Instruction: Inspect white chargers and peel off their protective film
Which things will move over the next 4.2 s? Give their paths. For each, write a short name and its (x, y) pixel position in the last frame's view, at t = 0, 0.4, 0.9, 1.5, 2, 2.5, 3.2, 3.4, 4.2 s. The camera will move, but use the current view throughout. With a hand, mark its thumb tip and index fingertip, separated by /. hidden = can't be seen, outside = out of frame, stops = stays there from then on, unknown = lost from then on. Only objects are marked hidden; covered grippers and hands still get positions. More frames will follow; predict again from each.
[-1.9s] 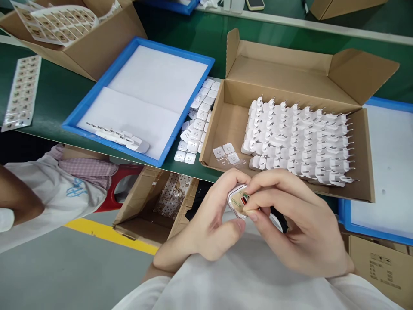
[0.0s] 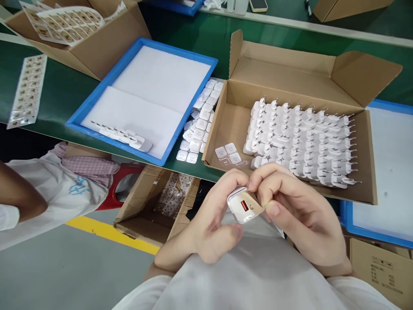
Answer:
white USB charger: (242, 206) (232, 210) (167, 201) (142, 200) (208, 209) (213, 210) (210, 204) (209, 202) (190, 180)
tan protective film: (252, 204) (288, 177) hidden hidden hidden hidden hidden hidden hidden
left hand: (248, 234)/(253, 201) (257, 247)/(249, 207) (175, 206)/(179, 193) (154, 197)/(142, 192) (246, 229)/(210, 197) (255, 234)/(215, 197) (253, 227)/(213, 190) (249, 222)/(212, 188) (210, 177)/(202, 174)
right hand: (259, 203)/(266, 218) (286, 175)/(286, 190) (258, 174)/(250, 172) (249, 169)/(243, 169) (248, 178)/(241, 176) (248, 178)/(241, 176) (246, 176)/(237, 174) (251, 172)/(236, 173) (243, 165)/(240, 174)

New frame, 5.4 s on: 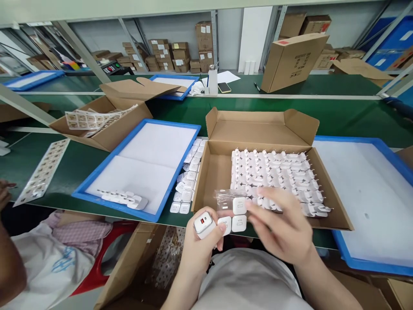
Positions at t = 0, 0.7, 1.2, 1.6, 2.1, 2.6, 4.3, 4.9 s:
white USB charger: (204, 225) (212, 250) (212, 223) (212, 208) (222, 233) (232, 250) (238, 259) (239, 258)
clear plastic sheet with white faceplates: (231, 212) (287, 186) (244, 204) (209, 192) (220, 201) stops
white square faceplate: hidden hidden hidden (293, 188) (267, 210) (260, 234) (239, 262) (240, 261)
left hand: (230, 221)/(216, 228) (232, 242)/(229, 248) unknown
right hand: (250, 207)/(246, 196) (273, 188)/(269, 196) (256, 190)/(252, 194) (299, 175)/(296, 180) (267, 214)/(269, 210) (262, 243)/(260, 235) (249, 264)/(241, 268) (249, 266)/(243, 267)

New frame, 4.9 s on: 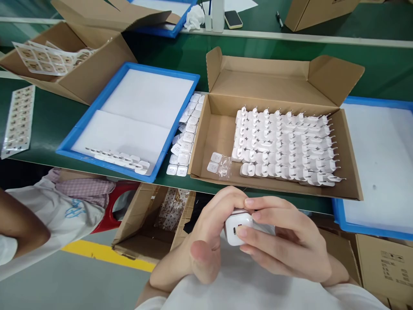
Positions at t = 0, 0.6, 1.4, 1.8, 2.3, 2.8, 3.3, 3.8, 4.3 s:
white USB charger: (238, 226) (235, 225) (233, 222) (234, 221) (230, 222) (231, 225) (223, 223) (201, 213) (235, 169)
white square faceplate: (239, 230) (236, 228) (233, 224) (234, 222) (230, 224) (231, 225) (223, 224) (200, 215) hidden
left hand: (187, 257)/(263, 214) (186, 224)/(254, 222) (231, 208)/(243, 221) (241, 208)/(244, 218) (257, 228)/(244, 221) (229, 210)/(238, 220) (224, 211)/(236, 217) (209, 224)/(211, 202) (139, 207)/(154, 173)

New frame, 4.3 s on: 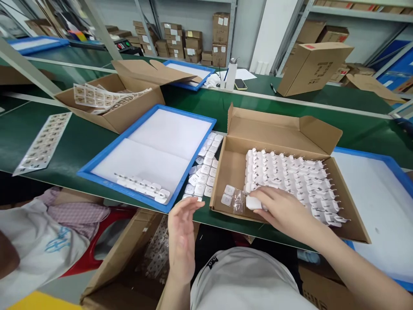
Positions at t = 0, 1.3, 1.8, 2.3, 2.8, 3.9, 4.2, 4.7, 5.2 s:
white USB charger: (254, 202) (234, 203) (230, 198) (245, 198) (245, 203) (251, 204) stops
clear plastic sheet with white faceplates: (232, 198) (232, 198) (232, 198) (229, 191) (226, 183) (230, 185) stops
white USB charger: hidden hidden hidden hidden hidden (180, 222) (251, 247) (270, 239) (276, 249)
tan protective film with green print: hidden hidden hidden hidden hidden (189, 210) (254, 245) (274, 239) (278, 250)
left hand: (180, 234)/(189, 201) (141, 226)/(146, 222) (198, 207)/(199, 205) (213, 190)/(220, 194) (214, 187)/(218, 190) (183, 220)/(171, 211) (241, 253)/(246, 225) (268, 259)/(273, 227) (274, 266)/(283, 231)
right hand: (259, 201)/(251, 198) (239, 195)/(237, 194) (227, 201)/(229, 190) (250, 204)/(238, 187) (248, 205)/(247, 208) (258, 232)/(247, 213) (253, 271)/(246, 231) (275, 256)/(277, 243) (282, 258)/(299, 244)

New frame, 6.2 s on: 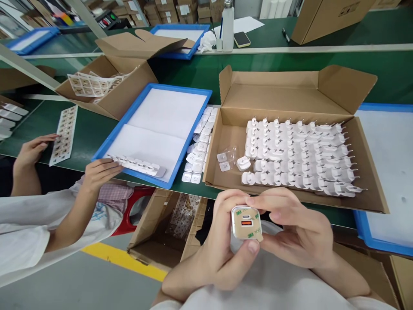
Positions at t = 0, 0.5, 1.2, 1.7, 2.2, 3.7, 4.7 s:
white USB charger: (245, 225) (235, 207) (240, 208) (238, 208) (236, 207) (230, 211) (227, 225)
tan protective film with green print: (247, 224) (237, 207) (241, 206) (239, 207) (237, 207) (230, 211) (253, 184)
left hand: (256, 246)/(253, 200) (243, 228)/(243, 187) (243, 219)/(248, 196) (242, 218)/(248, 197) (243, 215)/(247, 198) (239, 221)/(242, 204) (237, 245)/(240, 210)
right hand: (252, 227)/(263, 225) (248, 226)/(241, 215) (253, 212)/(246, 221) (250, 214)/(245, 226) (248, 215)/(240, 223) (241, 217)/(238, 228) (259, 177)/(257, 191)

